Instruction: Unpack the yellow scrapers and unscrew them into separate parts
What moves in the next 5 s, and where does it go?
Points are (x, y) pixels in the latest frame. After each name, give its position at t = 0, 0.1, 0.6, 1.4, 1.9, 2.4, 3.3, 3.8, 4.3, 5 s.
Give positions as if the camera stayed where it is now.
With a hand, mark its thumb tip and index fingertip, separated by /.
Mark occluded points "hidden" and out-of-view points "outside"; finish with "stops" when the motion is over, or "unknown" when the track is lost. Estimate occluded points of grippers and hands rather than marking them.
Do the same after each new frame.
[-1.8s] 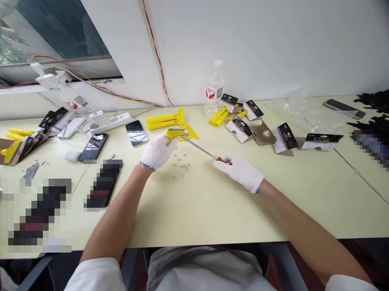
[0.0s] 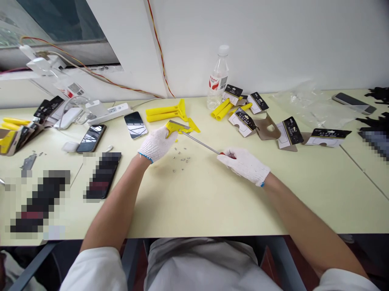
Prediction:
red-handled screwdriver: (216, 152) (216, 152) (215, 152) (215, 153) (215, 154) (215, 153) (212, 152) (211, 153) (211, 154) (226, 141)
right hand: (216, 157)/(226, 163) (216, 157)/(227, 163) (216, 157)/(226, 164) (216, 157)/(226, 164) (218, 153)/(228, 165) (218, 155)/(225, 166) (217, 156)/(222, 164) (216, 157)/(219, 165) (215, 158)/(219, 164) (229, 145)/(232, 147)

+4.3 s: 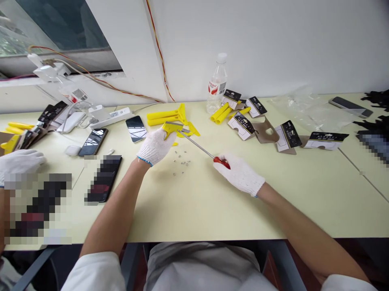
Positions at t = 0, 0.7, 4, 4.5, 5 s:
red-handled screwdriver: (211, 157) (226, 145) hidden hidden (202, 132)
yellow scraper: (168, 130) (169, 135) hidden (156, 142) (160, 105)
yellow scraper clamp plate: hidden hidden hidden (181, 137) (191, 143)
right hand: (215, 161)/(219, 167) (229, 148)/(232, 150) (185, 143)/(183, 144) (186, 141)/(190, 142) (204, 127)/(205, 130)

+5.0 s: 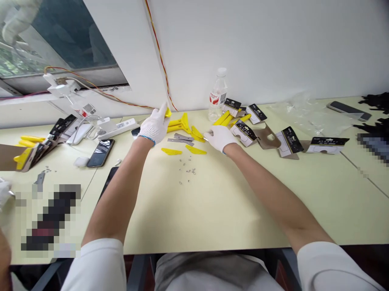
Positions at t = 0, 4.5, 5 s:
yellow scraper: (165, 116) (174, 123) (174, 123)
yellow scraper: (221, 119) (140, 109) (159, 121)
black and white cardboard packaging card: (232, 106) hidden (258, 112)
left hand: (169, 118)/(168, 103) (106, 102)/(113, 102) (134, 100)/(133, 108)

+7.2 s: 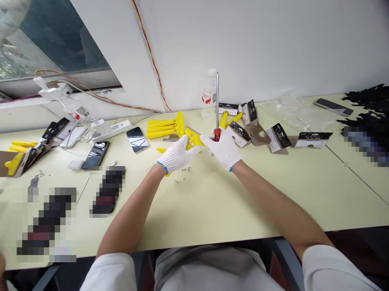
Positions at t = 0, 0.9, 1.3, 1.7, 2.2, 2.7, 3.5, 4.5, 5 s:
red-handled screwdriver: (218, 123) (212, 142) (209, 154) (209, 155) (209, 157) (212, 161) (209, 161) stops
yellow scraper: (187, 144) (173, 137) (170, 138) (172, 139) stops
left hand: (198, 149)/(186, 149) (179, 142)/(178, 133) (175, 145)/(172, 132) (178, 147)/(175, 136) (174, 148)/(173, 135) (174, 149)/(172, 133) (173, 148)/(174, 133) (174, 149)/(175, 136) (174, 148)/(175, 137)
right hand: (196, 137)/(213, 138) (213, 148)/(215, 151) (212, 159)/(216, 164) (211, 159)/(219, 167) (211, 159)/(220, 169) (213, 160)/(215, 175) (206, 162)/(215, 172) (209, 156)/(215, 172) (207, 161)/(217, 170)

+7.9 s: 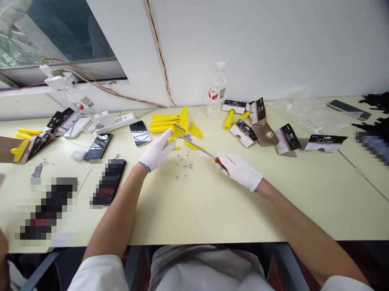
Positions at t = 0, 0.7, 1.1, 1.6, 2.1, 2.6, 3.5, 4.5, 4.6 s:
red-handled screwdriver: (213, 158) (213, 157) (213, 158) (213, 158) (213, 159) (213, 158) (213, 158) (220, 164) (220, 165)
right hand: (217, 155)/(222, 170) (217, 154)/(221, 170) (215, 156)/(220, 170) (214, 155)/(220, 170) (215, 156)/(220, 170) (215, 155)/(220, 170) (214, 156)/(220, 170) (222, 162)/(232, 174) (222, 163)/(232, 174)

